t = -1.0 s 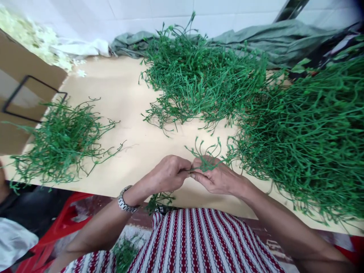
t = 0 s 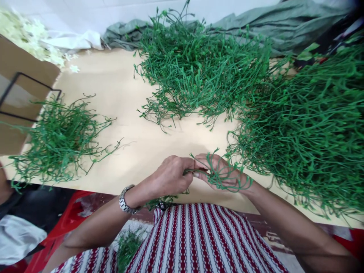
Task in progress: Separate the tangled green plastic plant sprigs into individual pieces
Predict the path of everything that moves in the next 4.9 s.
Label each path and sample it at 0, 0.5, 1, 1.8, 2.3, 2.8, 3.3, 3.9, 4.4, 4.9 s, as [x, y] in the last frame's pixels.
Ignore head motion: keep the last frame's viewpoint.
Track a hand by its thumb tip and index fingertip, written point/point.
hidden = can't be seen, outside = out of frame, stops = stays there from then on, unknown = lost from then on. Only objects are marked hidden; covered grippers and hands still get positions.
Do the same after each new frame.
tangled green plastic sprig: [192, 174] [182, 186] [187, 176] [161, 170] [177, 166] [180, 171] [178, 173] [178, 173] [177, 173] [173, 176]
small bunch of green sprig pieces: hidden hidden hidden hidden [203, 132] [207, 136] [203, 140] [203, 143] [203, 147] [204, 150]
left hand: [187, 175]/[205, 173] [189, 172]/[189, 177] [186, 161]/[191, 166] [187, 134]/[183, 138] [197, 126]/[190, 126] [193, 134]/[188, 134] [199, 143]/[190, 138] [200, 144]/[192, 139] [198, 146]/[196, 144] [193, 156]/[186, 158]
right hand: [194, 173]/[202, 174] [206, 161]/[207, 167] [191, 162]/[191, 164] unknown

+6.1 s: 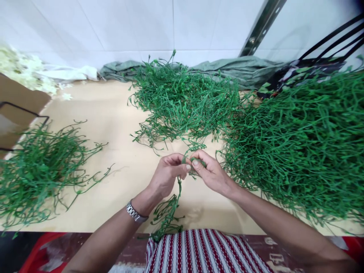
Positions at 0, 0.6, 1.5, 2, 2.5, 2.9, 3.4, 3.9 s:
tangled green plastic sprig: [173, 203] [172, 201] [171, 202] [170, 203] [169, 207] [171, 207] [171, 207] [166, 204]
small bunch of green sprig pieces: [200, 162] [197, 166] [201, 169] [199, 170] [199, 177] [204, 184] [202, 184] [214, 170]
left hand: [194, 167]/[190, 165] [188, 165]/[186, 161] [191, 173]/[192, 172] [183, 171]/[187, 173] [187, 179]/[185, 182] [191, 191]/[185, 191] [195, 187]/[186, 191] [192, 173]/[181, 181]
right hand: [192, 161]/[191, 165] [191, 169]/[185, 164] [191, 171]/[193, 175] [189, 171]/[190, 176] [193, 176]/[192, 181] [192, 186]/[194, 191] [193, 185]/[194, 192] [200, 172]/[197, 177]

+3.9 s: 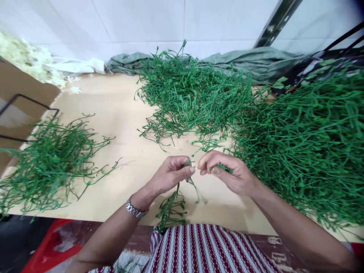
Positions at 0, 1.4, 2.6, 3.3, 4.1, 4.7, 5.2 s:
tangled green plastic sprig: [173, 199] [171, 208] [174, 211] [173, 205] [174, 199] [169, 220] [169, 220]
small bunch of green sprig pieces: [224, 168] [205, 176] [205, 191] [203, 167] [207, 181] [222, 170] [234, 171]
left hand: [200, 170]/[189, 177] [194, 179]/[192, 181] [195, 196]/[185, 201] [198, 173]/[196, 180] [189, 160]/[181, 165] [184, 161]/[185, 151] [188, 167]/[196, 169]
right hand: [209, 169]/[206, 174] [196, 180]/[195, 180] [212, 196]/[209, 198] [195, 170]/[196, 175] [205, 183]/[198, 185] [221, 165]/[216, 170] [219, 172]/[214, 164]

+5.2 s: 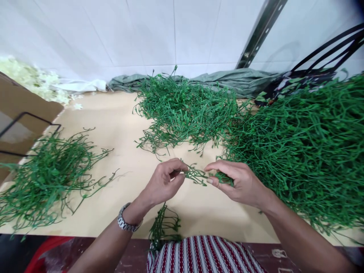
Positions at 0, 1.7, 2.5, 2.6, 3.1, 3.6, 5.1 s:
small bunch of green sprig pieces: [223, 177] [246, 174] [203, 171] [203, 170] [201, 182] [220, 210] outside
left hand: [182, 175]/[189, 177] [181, 183]/[184, 188] [198, 166]/[193, 170] [197, 168]/[193, 171] [190, 182]/[186, 191] [199, 215]/[193, 230] unknown
right hand: [210, 179]/[205, 172] [233, 176]/[228, 181] [192, 175]/[192, 176] [190, 178]/[194, 177] [204, 185]/[203, 188] [216, 211]/[218, 219] outside

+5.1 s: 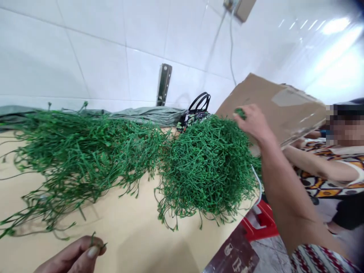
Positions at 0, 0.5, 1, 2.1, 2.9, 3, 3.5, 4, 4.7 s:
small bunch of green sprig pieces: hidden hidden hidden hidden hidden [115, 248] [111, 255] [114, 252] [111, 262]
right hand: [232, 117]/[234, 112] [222, 128]/[220, 121] [135, 231]/[126, 218] outside/[98, 248] [104, 261]/[99, 267] [102, 262]/[99, 267] outside/[95, 267] [115, 259]/outside outside

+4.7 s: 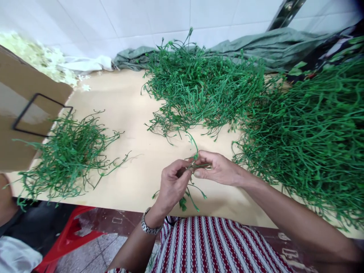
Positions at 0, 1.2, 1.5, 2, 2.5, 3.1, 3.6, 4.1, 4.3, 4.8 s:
tangled green plastic sprig: [191, 180] [191, 181] [193, 183] [201, 193] [200, 190] [202, 183] [216, 229] [178, 172] [181, 173] [190, 177]
small bunch of green sprig pieces: [202, 165] [206, 158] [203, 171] hidden hidden [211, 184] [215, 173] [219, 163] [205, 170] [208, 189]
left hand: [192, 169]/[194, 170] [193, 172]/[191, 172] [193, 170]/[193, 172] [192, 190]/[195, 201] [193, 184]/[198, 192] [193, 186]/[193, 199] [175, 210]/[176, 229] [183, 170]/[184, 172] [184, 172]/[187, 172] [189, 172]/[192, 177]
right hand: [195, 174]/[192, 167] [199, 164]/[195, 164] [195, 175]/[196, 179] [208, 192]/[218, 201] [202, 186]/[207, 199] [201, 191]/[212, 196] [218, 210]/[237, 218] [212, 166]/[206, 168] [197, 173]/[190, 176] [188, 180]/[189, 187]

